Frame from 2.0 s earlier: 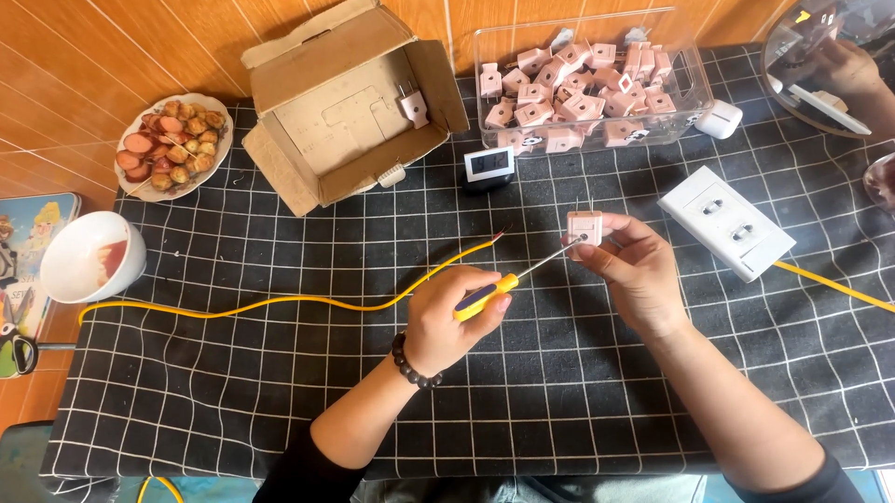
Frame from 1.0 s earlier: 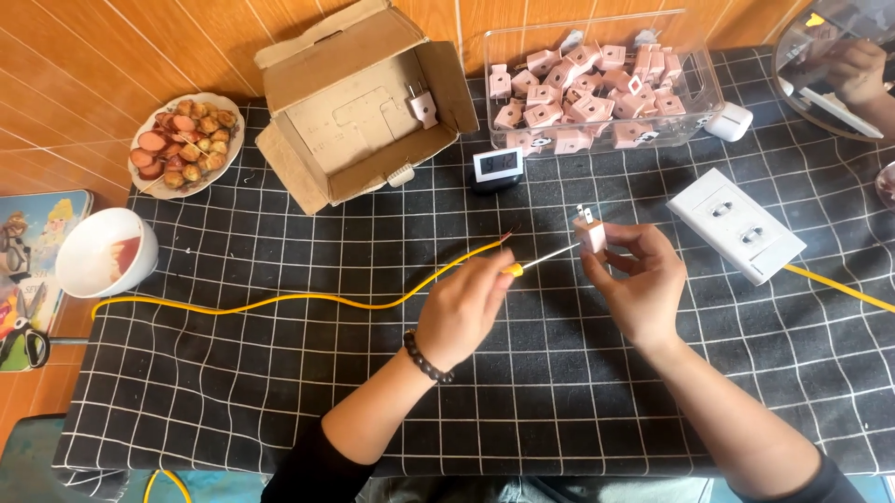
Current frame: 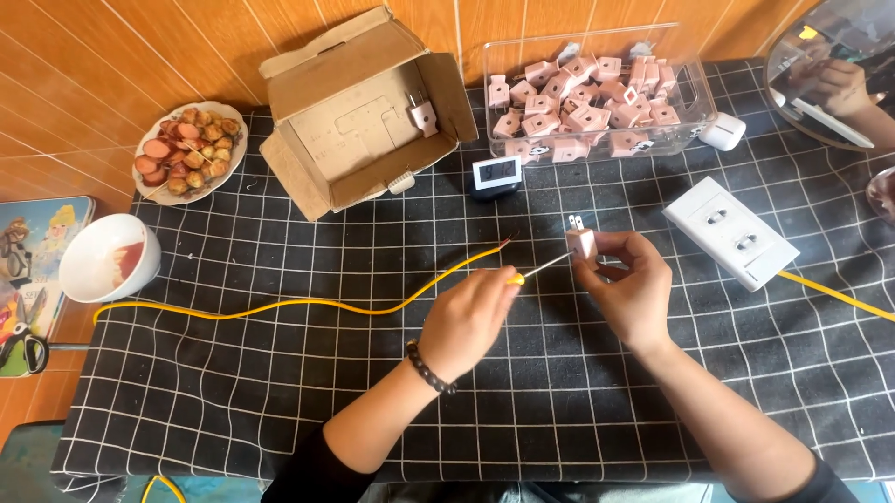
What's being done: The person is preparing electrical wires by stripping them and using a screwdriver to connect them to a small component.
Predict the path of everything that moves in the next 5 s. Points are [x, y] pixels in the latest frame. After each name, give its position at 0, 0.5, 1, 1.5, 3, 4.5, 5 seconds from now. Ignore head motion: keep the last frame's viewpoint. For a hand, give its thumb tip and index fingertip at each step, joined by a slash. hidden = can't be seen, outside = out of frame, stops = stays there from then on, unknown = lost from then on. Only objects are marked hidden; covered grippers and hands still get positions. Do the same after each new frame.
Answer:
left hand: [515, 290]/[516, 266] [525, 294]/[540, 283] [523, 291]/[527, 267] [514, 286]/[516, 264] stops

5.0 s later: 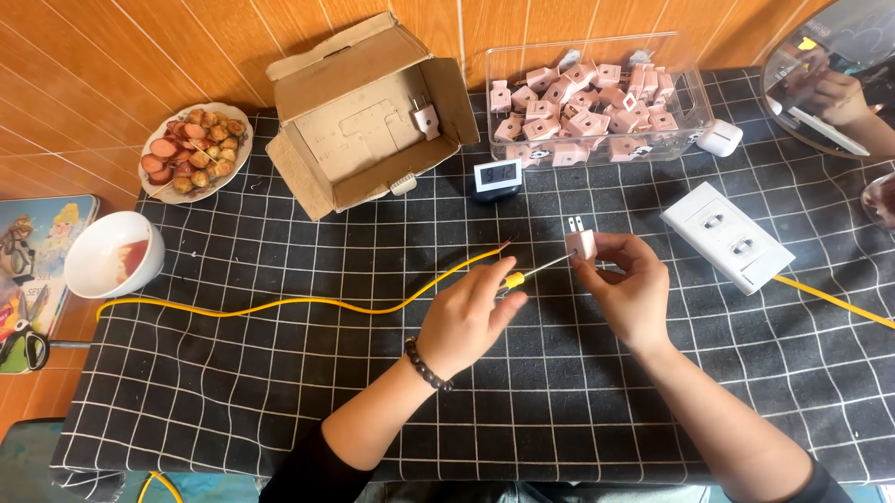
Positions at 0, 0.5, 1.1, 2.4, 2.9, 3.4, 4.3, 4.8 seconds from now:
yellow-handled screwdriver: [516, 279] [517, 279] [514, 277] [521, 280] [517, 281] [517, 281] [504, 264] [533, 297]
pink two-prong plug: [580, 245] [580, 244] [579, 245] [578, 246] [580, 246] [581, 245] [596, 232] [602, 237]
left hand: [522, 292]/[517, 265] [525, 295]/[520, 266] [511, 283]/[508, 261] [535, 301]/[532, 267] [525, 296]/[522, 267] [524, 296]/[514, 261] [498, 274]/[508, 259] [523, 301]/[537, 295]
right hand: [575, 265]/[592, 248] [574, 264]/[591, 247] [574, 265]/[591, 246] [575, 269]/[589, 250] [576, 268]/[590, 248] [575, 266]/[591, 247] [591, 251]/[601, 225] [593, 257]/[612, 227]

